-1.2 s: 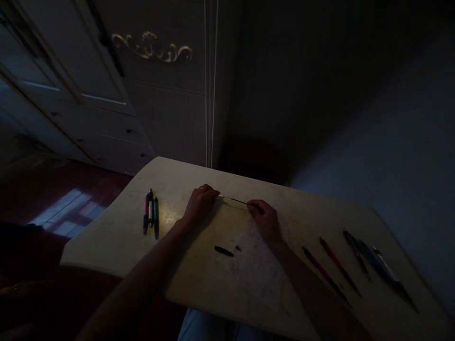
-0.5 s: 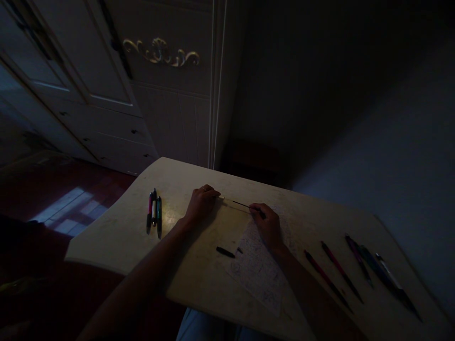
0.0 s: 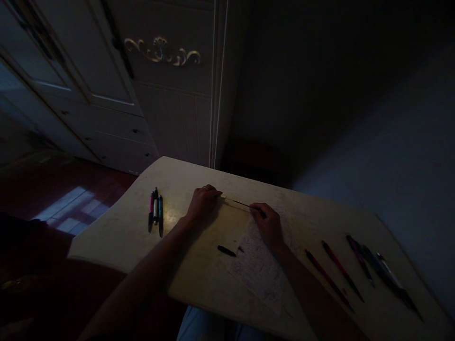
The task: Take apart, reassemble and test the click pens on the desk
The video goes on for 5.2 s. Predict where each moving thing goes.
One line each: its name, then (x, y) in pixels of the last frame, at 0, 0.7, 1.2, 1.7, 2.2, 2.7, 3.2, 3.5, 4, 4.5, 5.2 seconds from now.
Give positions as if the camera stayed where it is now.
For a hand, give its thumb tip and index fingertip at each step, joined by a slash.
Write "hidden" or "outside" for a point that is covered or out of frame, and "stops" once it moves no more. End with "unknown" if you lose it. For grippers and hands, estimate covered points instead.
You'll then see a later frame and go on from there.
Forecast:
white click pen barrel: (218, 196) (219, 196) (226, 199) (230, 204) (232, 208) (234, 210) (229, 203) (222, 198) stops
thin ink refill: (240, 204) (240, 203) (241, 205) (243, 207) (244, 208) (245, 210) (243, 201) (231, 199) (234, 196) (235, 196) (238, 198)
black pen grip section: (227, 251) (227, 251) (227, 251) (227, 251) (227, 251) (227, 251) (227, 251) (227, 251) (230, 245) (262, 206) (259, 205)
left hand: (215, 196)/(223, 194) (217, 196)/(224, 195) (224, 201)/(230, 199) (229, 206)/(235, 204) (233, 211)/(236, 208) (235, 214)/(238, 209) (232, 205)/(235, 202) (225, 199)/(228, 196) (223, 196)/(223, 196) (223, 196)/(224, 195) (225, 198)/(227, 197)
right hand: (252, 208)/(250, 207) (252, 208)/(250, 208) (251, 210)/(248, 207) (253, 211)/(255, 202) (255, 211)/(259, 202) (254, 212)/(258, 205) (246, 216)/(252, 200) (233, 245)/(239, 239) (232, 248)/(235, 245) (264, 209)/(264, 207) (262, 208)/(261, 204)

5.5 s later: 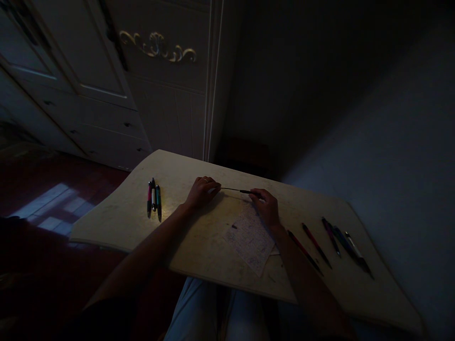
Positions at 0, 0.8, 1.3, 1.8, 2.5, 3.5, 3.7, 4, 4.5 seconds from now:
white click pen barrel: (215, 188) (217, 189) (217, 190) (218, 191) (225, 195) (225, 195) (223, 196) (221, 192) (227, 189)
black pen grip section: (248, 192) (247, 192) (248, 193) (246, 193) (238, 195) (237, 197) (237, 197) (237, 196) (241, 195)
left hand: (219, 188)/(221, 188) (220, 190)/(222, 189) (221, 190)/(223, 189) (221, 191)/(224, 190) (226, 196)/(228, 195) (225, 194)/(227, 194) (228, 197)/(229, 194) (226, 190)/(227, 182) (224, 183)/(221, 187)
right hand: (250, 195)/(250, 192) (250, 195)/(249, 192) (251, 195)/(250, 192) (250, 195)/(250, 191) (242, 198)/(242, 195) (239, 199)/(237, 199) (240, 199)/(238, 199) (240, 198)/(239, 198) (244, 197)/(242, 197)

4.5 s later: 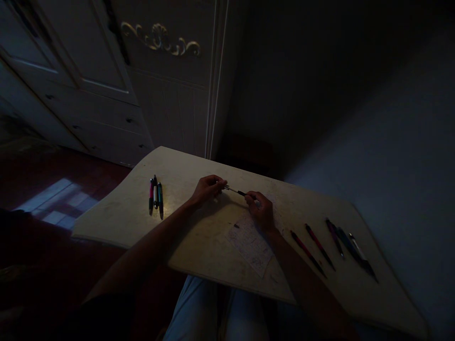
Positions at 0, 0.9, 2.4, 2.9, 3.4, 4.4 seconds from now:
left hand: (227, 182)/(223, 186) (228, 186)/(228, 177) (226, 180)/(226, 185) (226, 183)/(226, 176) (224, 183)/(223, 190) (224, 190)/(221, 186)

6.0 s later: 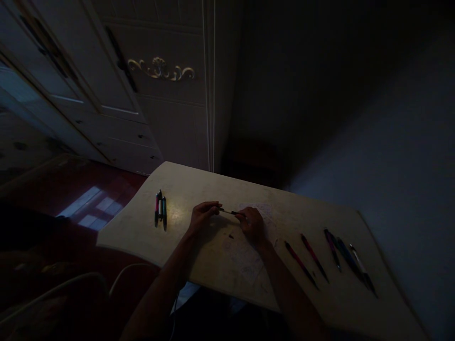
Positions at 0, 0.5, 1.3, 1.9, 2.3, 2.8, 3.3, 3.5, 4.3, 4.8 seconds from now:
white click pen barrel: (226, 211) (227, 213) (215, 204) (213, 200) (218, 205) (220, 207) (225, 209) (224, 207) stops
black pen grip section: (237, 214) (238, 216) (227, 207) (224, 203) (229, 208) (231, 210) (236, 210) (235, 210) stops
small pen tip cone: (230, 237) (230, 237) (230, 237) (237, 221) (241, 212) (240, 214) hidden hidden hidden hidden
left hand: (219, 208)/(218, 205) (219, 210)/(218, 205) (205, 199)/(205, 197) (203, 195)/(202, 194) (211, 198)/(208, 195) (214, 200)/(211, 197) (216, 206)/(214, 195) (217, 210)/(211, 189) (214, 199)/(214, 202) (212, 197)/(215, 197)
right hand: (236, 214)/(237, 217) (237, 215)/(235, 220) (235, 224)/(239, 220) (235, 222)/(235, 223) (242, 214)/(241, 215) (240, 216)/(239, 216) (242, 214)/(241, 213) (242, 213)/(239, 215) stops

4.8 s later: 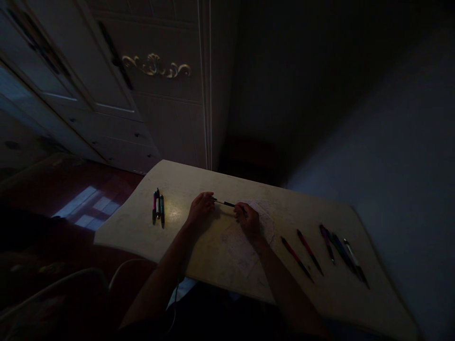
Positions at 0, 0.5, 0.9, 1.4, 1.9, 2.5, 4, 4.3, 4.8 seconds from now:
white click pen barrel: (220, 202) (221, 200) (221, 199) (222, 200) (224, 201) (224, 203) (185, 227) (189, 230) (200, 264)
black pen grip section: (230, 205) (231, 202) (232, 203) (233, 203) (234, 203) (234, 205) (199, 243) (201, 246) (214, 281)
left hand: (209, 194)/(212, 195) (210, 195)/(210, 190) (212, 199)/(211, 192) (213, 198)/(213, 196) (215, 201)/(214, 197) (215, 202)/(215, 196) (181, 214)/(183, 215) (183, 217)/(186, 218) (192, 245)/(197, 251)
right hand: (237, 207)/(235, 209) (238, 205)/(236, 206) (239, 206)/(237, 207) (240, 205)/(238, 206) (241, 205)/(239, 206) (241, 207)/(238, 208) (255, 263)/(263, 239) (266, 285)/(261, 258) (270, 285)/(263, 257)

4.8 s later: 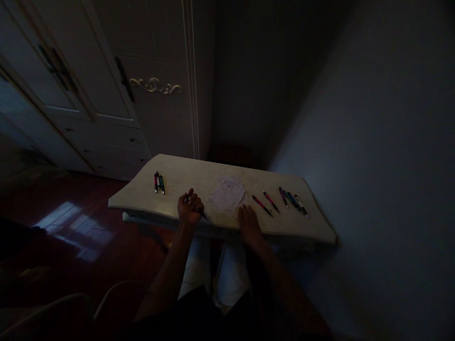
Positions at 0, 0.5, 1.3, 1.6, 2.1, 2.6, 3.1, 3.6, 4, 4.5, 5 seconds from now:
white click pen barrel: (193, 204) (175, 216) (181, 211) (189, 207) (203, 207) (214, 201) (254, 206) (243, 204) (236, 194) (240, 201) (239, 201)
black pen grip section: (203, 214) (192, 223) (196, 215) (201, 213) (211, 218) (219, 211) (244, 206) (233, 203) (230, 196) (233, 203) (233, 203)
left hand: (187, 194)/(191, 192) (166, 203)/(168, 205) (168, 199)/(172, 200) (179, 196)/(181, 198) (199, 190)/(204, 191) (208, 185)/(218, 185) (212, 207)/(217, 205) (215, 214)/(217, 212) stops
right hand: (245, 228)/(239, 210) (244, 230)/(240, 210) (234, 231)/(240, 211) (233, 224)/(239, 210) (216, 221)/(215, 216) (218, 213)/(220, 214) (243, 206)/(244, 207) (232, 202)/(233, 203) (229, 195)/(229, 199) (233, 202)/(232, 206) (232, 204)/(231, 205)

